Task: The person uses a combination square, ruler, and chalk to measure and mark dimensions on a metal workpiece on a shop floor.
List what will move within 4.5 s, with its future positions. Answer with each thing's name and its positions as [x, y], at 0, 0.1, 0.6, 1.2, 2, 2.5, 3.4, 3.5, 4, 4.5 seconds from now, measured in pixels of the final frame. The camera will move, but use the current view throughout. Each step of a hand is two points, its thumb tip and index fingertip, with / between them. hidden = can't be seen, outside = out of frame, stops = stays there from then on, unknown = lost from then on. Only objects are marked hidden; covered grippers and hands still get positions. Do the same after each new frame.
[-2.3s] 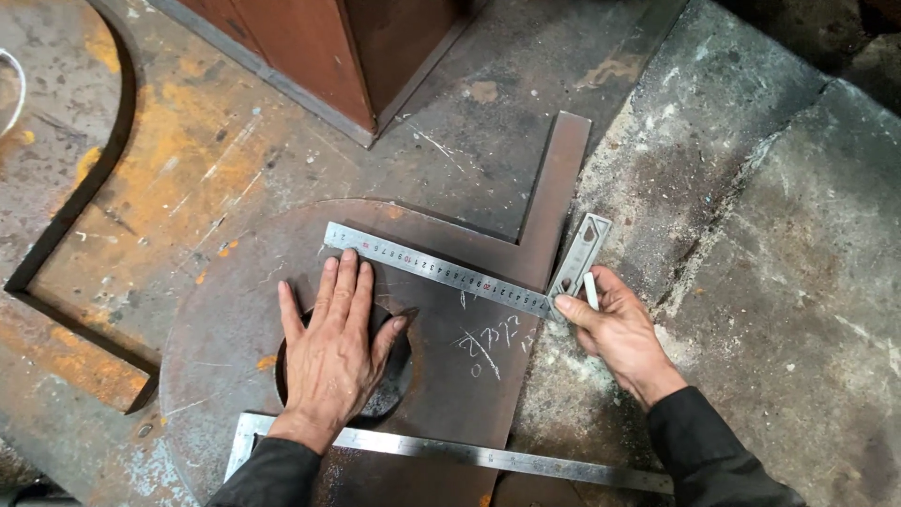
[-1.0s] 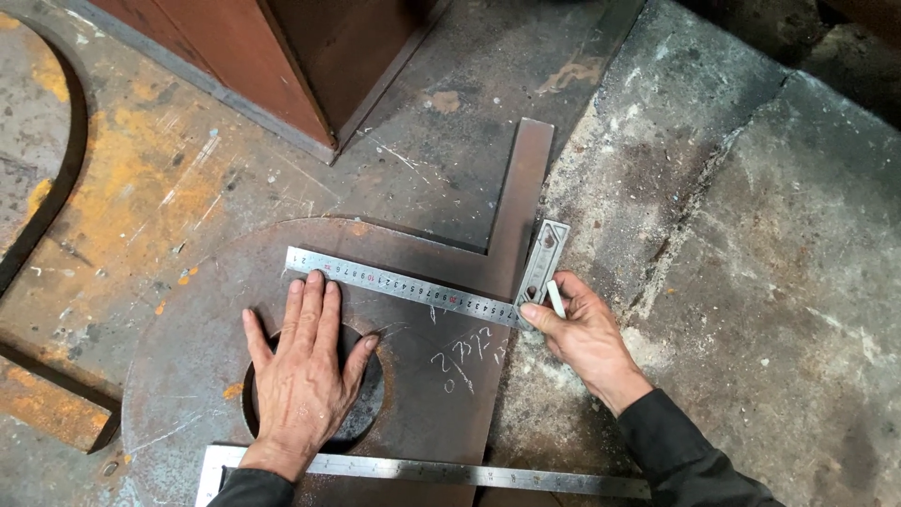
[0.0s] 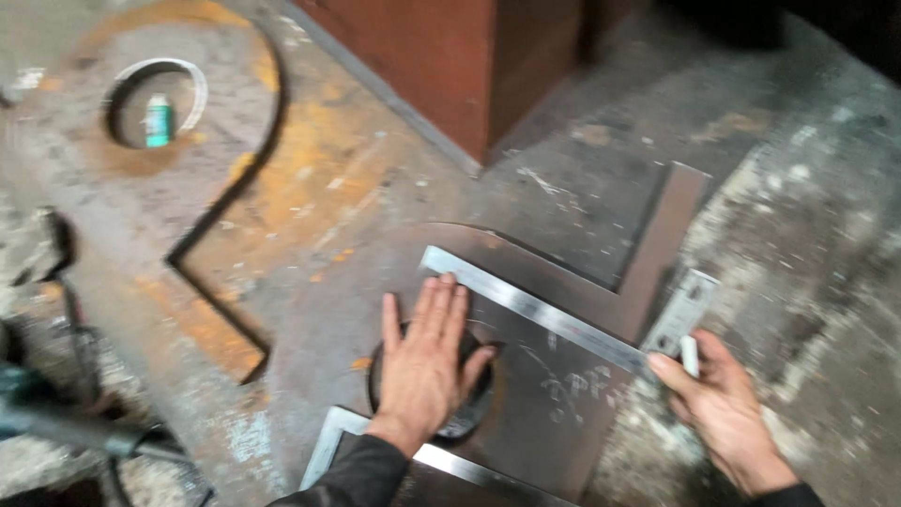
small steel try square with cast handle: [552, 318] [555, 321] [561, 327] [558, 327] [522, 323] [517, 314] [530, 321] [536, 324] [543, 322] [542, 318]
white chalk stick: [690, 356] [693, 357] [695, 360] [689, 355] [442, 234] [426, 232] [706, 350] [719, 367] [668, 391] [665, 387]
right hand: [652, 357]/[663, 351] [655, 359]/[662, 352] [663, 365]/[668, 363] [670, 360]/[676, 351] [437, 237]/[444, 235] [422, 226]/[431, 226] [707, 317]/[696, 323] [701, 362]/[701, 365] [646, 375]/[641, 362] [645, 373]/[638, 360]

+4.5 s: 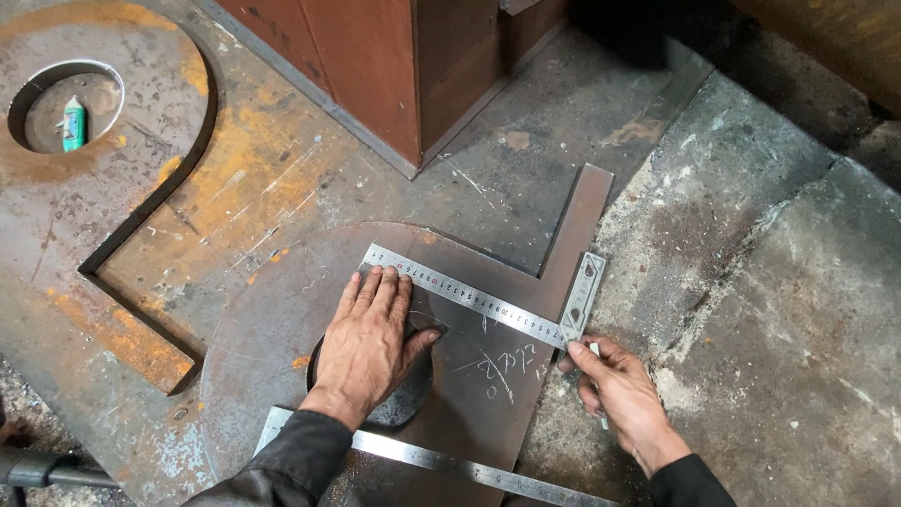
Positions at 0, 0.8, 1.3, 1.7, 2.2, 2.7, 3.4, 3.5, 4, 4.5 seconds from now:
white chalk stick: [595, 361] [599, 358] [599, 357] [598, 354] [598, 352] [600, 351] [606, 349] [605, 347] [631, 367] [590, 360]
right hand: [578, 349]/[572, 339] [578, 347]/[571, 342] [577, 348]/[572, 343] [576, 349]/[573, 343] [578, 349]/[574, 344] [578, 349]/[575, 344] [588, 340]/[582, 342] [586, 340]/[581, 344] [617, 334]/[610, 333] [606, 323]/[582, 335]

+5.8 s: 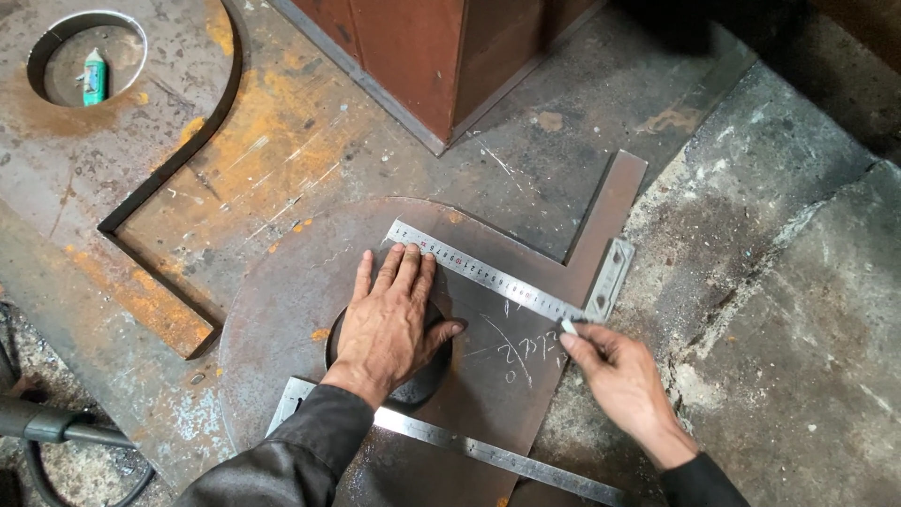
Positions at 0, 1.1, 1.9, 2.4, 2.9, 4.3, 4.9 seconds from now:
small steel try square with cast handle: [507, 286] [507, 267] [507, 268] [508, 268] [506, 268] hidden [507, 268]
white chalk stick: [570, 328] [565, 310] [575, 324] [553, 325] [562, 333] [570, 341] [569, 339]
right hand: [571, 348]/[572, 339] [576, 318]/[582, 313] [593, 341]/[592, 333] [565, 344]/[561, 322] [580, 355]/[574, 339] stops

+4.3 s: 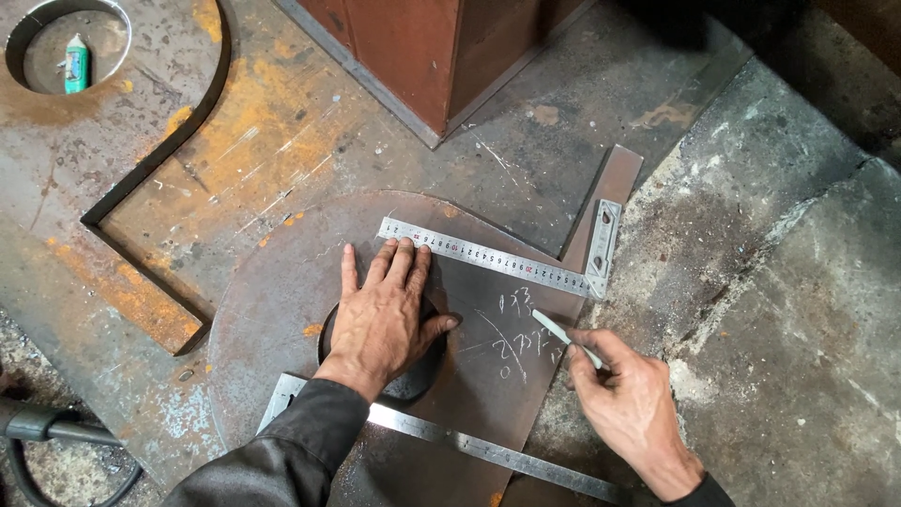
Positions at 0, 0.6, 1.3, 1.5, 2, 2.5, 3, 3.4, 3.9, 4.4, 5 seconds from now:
white chalk stick: [563, 335] [562, 333] [563, 333] [564, 331] [562, 325] [559, 324] [548, 325] [569, 320] [555, 315] [540, 330] [558, 337]
right hand: [577, 354]/[574, 338] [573, 351]/[572, 338] [577, 351]/[574, 335] [574, 349]/[571, 328] [575, 346]/[570, 324] [572, 345]/[568, 324] [561, 347]/[553, 324] [583, 340]/[577, 318] [570, 336]/[565, 314] [560, 354]/[552, 342] [572, 354]/[571, 340]

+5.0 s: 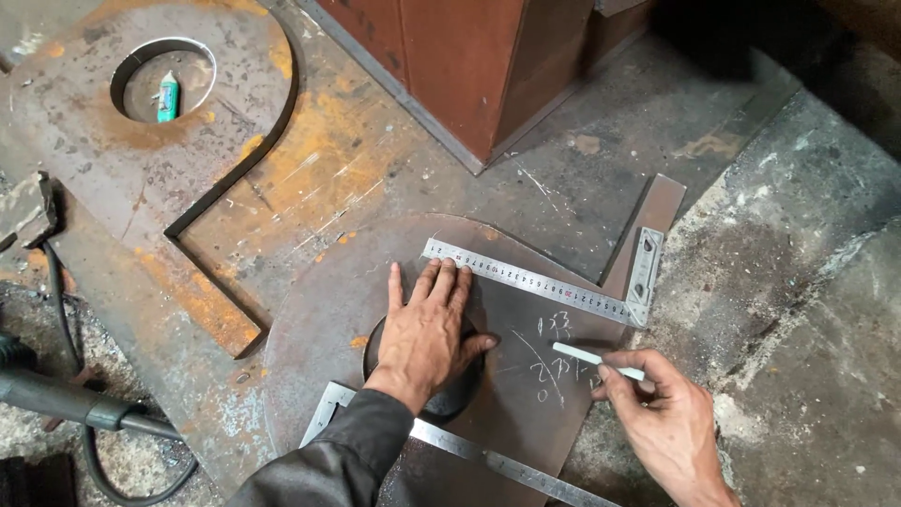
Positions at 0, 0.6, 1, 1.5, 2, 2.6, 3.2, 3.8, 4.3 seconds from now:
small steel try square with cast handle: [543, 286] [541, 288] [541, 288] [530, 330] [503, 402] [485, 404] [489, 404] [485, 404] [483, 399]
white chalk stick: [594, 359] [660, 355] [667, 391] [658, 430] [624, 456] [619, 464] [622, 461] hidden hidden
large flat steel L-shaped ruler: [470, 449] [470, 449] [482, 458] [500, 493] hidden hidden hidden hidden hidden
left hand: [496, 345]/[467, 261] [503, 454]/[484, 374] [458, 469]/[470, 440] outside/[441, 486] [427, 422]/[420, 393] [401, 353]/[416, 353] [405, 350]/[419, 349] stops
right hand: [608, 377]/[607, 363] [712, 345]/[691, 354] [667, 313]/[659, 316] [621, 374]/[618, 377] [595, 461]/[588, 441] [585, 463]/[584, 450] [591, 459]/[589, 439] [614, 362]/[565, 316] [640, 349]/[606, 297]

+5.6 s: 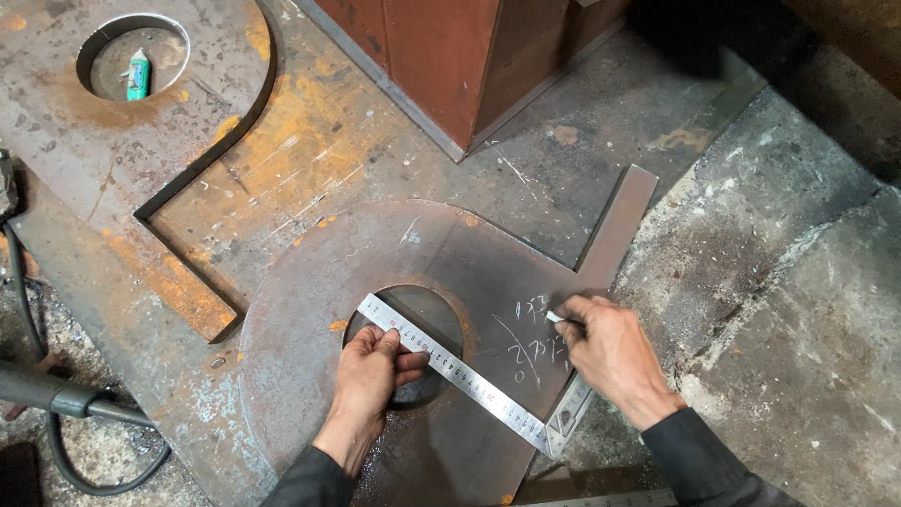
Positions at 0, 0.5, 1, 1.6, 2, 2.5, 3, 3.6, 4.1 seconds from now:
white chalk stick: [558, 318] [553, 317] [548, 316] [547, 322] [536, 343] [549, 341] [540, 347] [537, 343] [547, 340]
right hand: [573, 327]/[563, 317] [589, 350]/[552, 317] [570, 331]/[554, 318] [565, 330]/[553, 324] [546, 357]/[538, 341] [553, 358]/[554, 343] [544, 361]/[538, 339] [543, 353]/[541, 333] [548, 353]/[547, 334]

